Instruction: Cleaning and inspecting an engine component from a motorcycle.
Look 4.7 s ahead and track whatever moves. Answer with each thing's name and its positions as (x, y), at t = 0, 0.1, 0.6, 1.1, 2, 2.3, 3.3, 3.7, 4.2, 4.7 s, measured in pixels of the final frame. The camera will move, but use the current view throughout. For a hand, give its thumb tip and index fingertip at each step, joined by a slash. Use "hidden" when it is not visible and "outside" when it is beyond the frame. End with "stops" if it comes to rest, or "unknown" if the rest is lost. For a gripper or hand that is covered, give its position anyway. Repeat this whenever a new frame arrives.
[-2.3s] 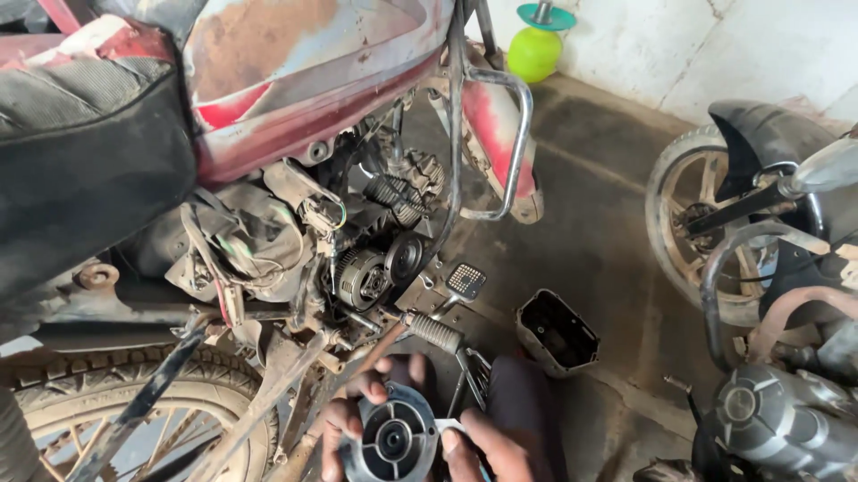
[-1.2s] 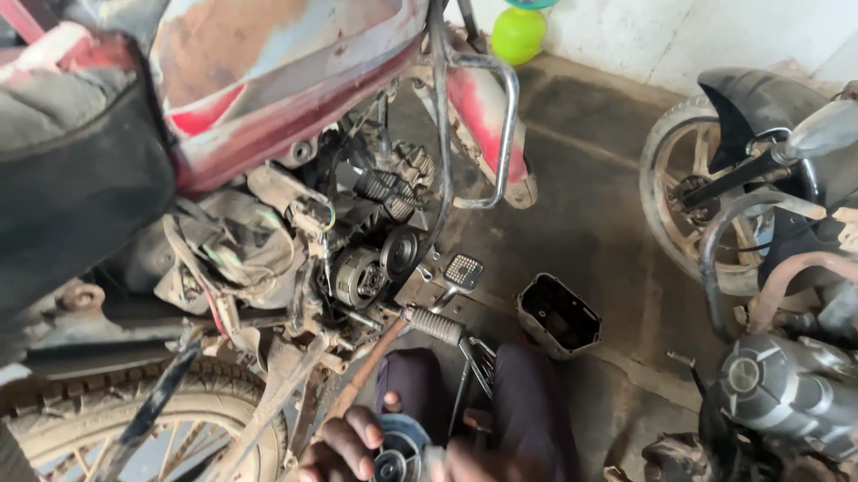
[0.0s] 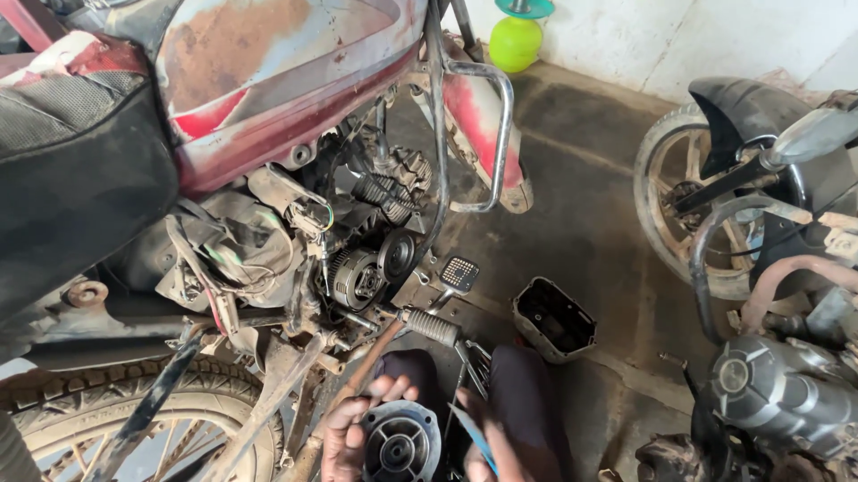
round ribbed metal cover: (398, 449) (399, 449) (403, 447) (406, 456) (402, 449) (418, 438) (414, 431) (419, 424) (413, 422) (413, 417)
blue and silver scraper blade: (475, 435) (465, 446) (453, 434) (446, 437) (444, 446) (441, 394) (452, 391) (455, 390) (482, 350) (447, 402)
left hand: (351, 433)/(364, 406) (361, 432)/(366, 406) (363, 439)/(369, 405) (363, 466)/(374, 440) (357, 450)/(360, 411) (380, 434)/(367, 375) (358, 428)/(384, 388) (354, 438)/(378, 383) (343, 428)/(378, 366) (358, 421)/(383, 363)
right hand: (479, 439)/(471, 409) (476, 429)/(464, 403) outside/(478, 465) (467, 444)/(462, 411) (461, 428)/(455, 382) (466, 429)/(454, 382) unknown

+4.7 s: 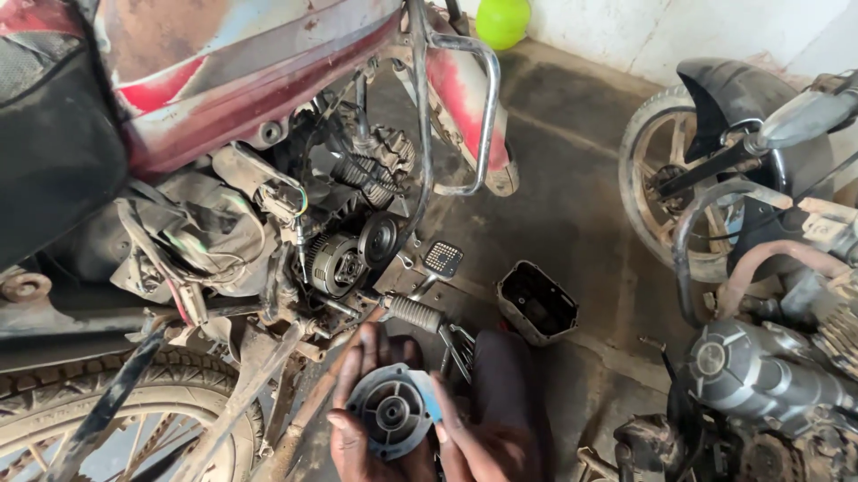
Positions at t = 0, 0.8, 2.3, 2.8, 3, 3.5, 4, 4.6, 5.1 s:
round ribbed metal cover: (391, 411) (391, 400) (401, 407) (405, 406) (406, 403) (404, 398) (409, 406) (404, 394) (422, 393)
blue and silver scraper blade: (426, 396) (426, 376) (431, 375) (437, 364) (445, 354) (426, 357) (461, 318) (428, 349) (442, 348)
left hand: (333, 417)/(360, 355) (335, 410)/(360, 349) (346, 403)/(375, 348) (351, 399)/(379, 346) (353, 397)/(379, 346) (353, 390)/(379, 342) (358, 388)/(389, 341) (353, 390)/(377, 341) (362, 394)/(394, 339)
right hand: (449, 416)/(441, 374) (447, 404)/(439, 360) (447, 392)/(440, 349) (454, 389)/(451, 344) (456, 392)/(452, 347) (442, 390)/(435, 344) (477, 349)/(466, 293) (442, 382)/(435, 333) (458, 379)/(446, 334)

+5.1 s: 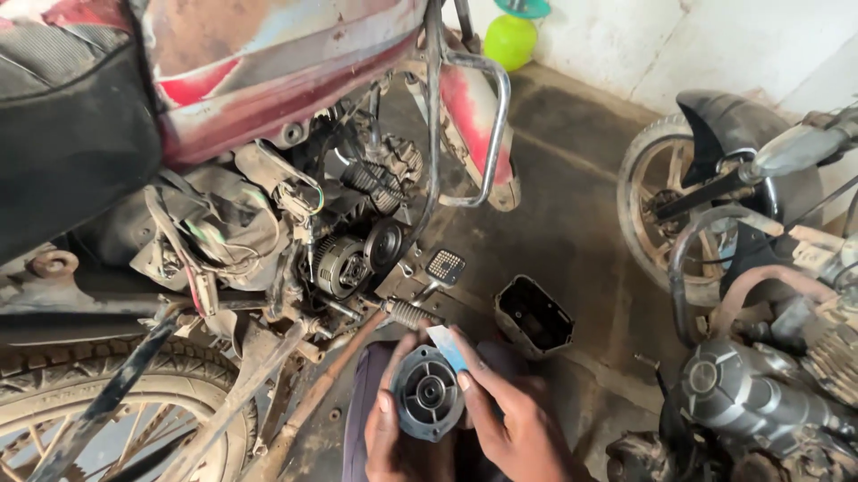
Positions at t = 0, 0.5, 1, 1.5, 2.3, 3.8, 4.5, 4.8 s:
round ribbed metal cover: (429, 392) (420, 394) (411, 392) (417, 400) (408, 394) (408, 399) (425, 413) (416, 409)
blue and silver scraper blade: (449, 349) (446, 347) (444, 378) (449, 353) (431, 342) (440, 361) (449, 359) (470, 361)
left hand: (372, 390)/(403, 339) (373, 385)/(398, 344) (368, 380)/(396, 342) (371, 391)/(400, 343) (365, 398)/(382, 341) (367, 413)/(370, 362) (380, 418)/(387, 367) (369, 422)/(379, 370)
right hand: (464, 381)/(454, 337) (456, 389)/(453, 346) (458, 395)/(455, 351) (464, 383)/(462, 334) (445, 374)/(442, 330) (451, 385)/(450, 347) (469, 383)/(466, 342) (489, 393)/(492, 348)

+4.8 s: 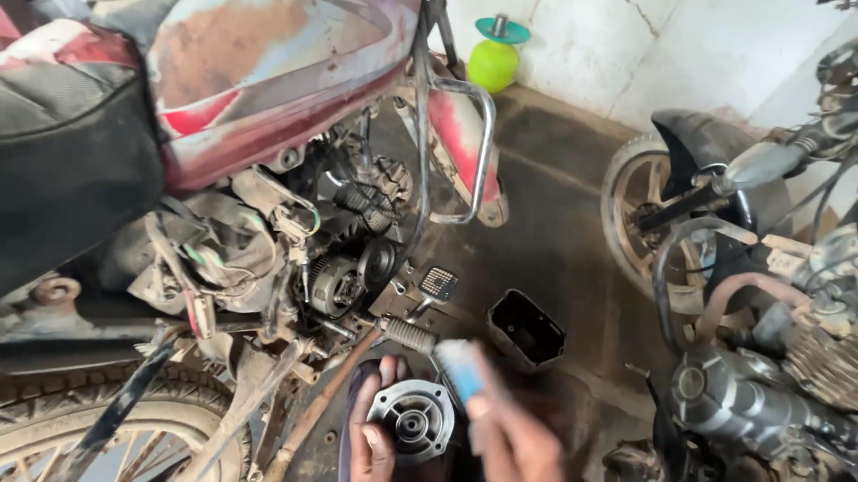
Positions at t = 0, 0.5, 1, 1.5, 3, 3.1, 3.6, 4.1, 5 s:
round ribbed metal cover: (410, 422) (409, 421) (415, 436) (422, 440) (409, 440) (405, 436) (388, 427) (376, 406) (377, 409)
blue and silver scraper blade: (461, 371) (469, 351) (412, 386) (406, 381) (373, 395) (373, 386) (388, 378) (412, 391) (409, 393)
left hand: (363, 438)/(372, 385) (366, 436)/(374, 388) (381, 422)/(390, 382) (390, 432)/(391, 386) (386, 415)/(382, 371) (385, 418)/(379, 371) (365, 400)/(369, 355) (337, 402)/(343, 356) (334, 412)/(345, 362)
right hand: (481, 402)/(482, 356) (485, 390)/(482, 342) (445, 413)/(423, 371) (440, 403)/(410, 359) (419, 404)/(371, 372) (430, 382)/(385, 350) (425, 401)/(401, 363) (421, 420)/(424, 379) (421, 414)/(419, 373)

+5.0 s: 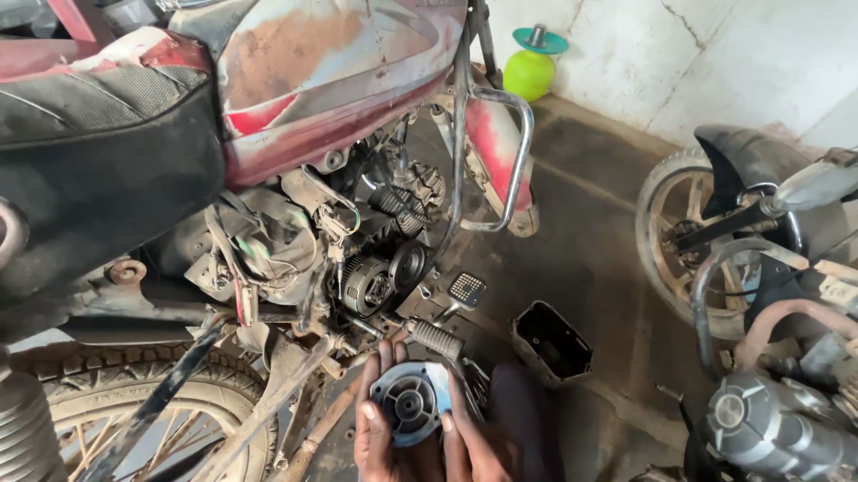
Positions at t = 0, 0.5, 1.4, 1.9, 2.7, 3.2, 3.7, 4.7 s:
round ribbed metal cover: (408, 403) (417, 418) (423, 431) (423, 436) (419, 430) (415, 426) (416, 418) (409, 416)
blue and silver scraper blade: (440, 390) (461, 388) (462, 340) (475, 390) (456, 395) (449, 374) (446, 376) (473, 337)
left hand: (368, 402)/(379, 356) (367, 440)/(368, 379) (389, 434)/(377, 410) (387, 441)/(372, 397) (423, 431)/(395, 394) (423, 424)/(392, 390) (420, 417)/(392, 384) (410, 414)/(382, 384)
right hand: (451, 411)/(451, 371) (476, 413)/(479, 374) (479, 389)/(478, 346) (487, 420)/(493, 382) (473, 417)/(473, 379) (462, 406)/(464, 368) (461, 402)/(458, 359) (475, 373)/(480, 329)

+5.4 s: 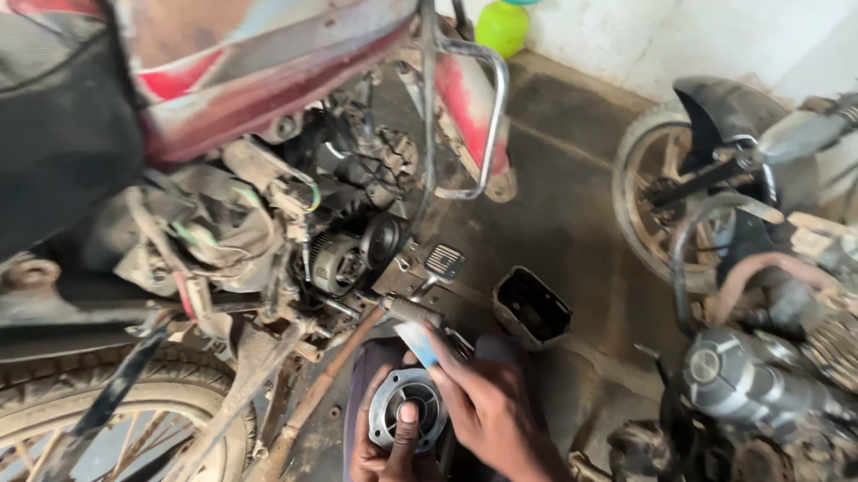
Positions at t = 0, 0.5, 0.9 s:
blue and silver scraper blade: (418, 345) (419, 362) (454, 352)
right hand: (436, 373)/(426, 327) (441, 387)/(429, 342) (466, 375)/(463, 336)

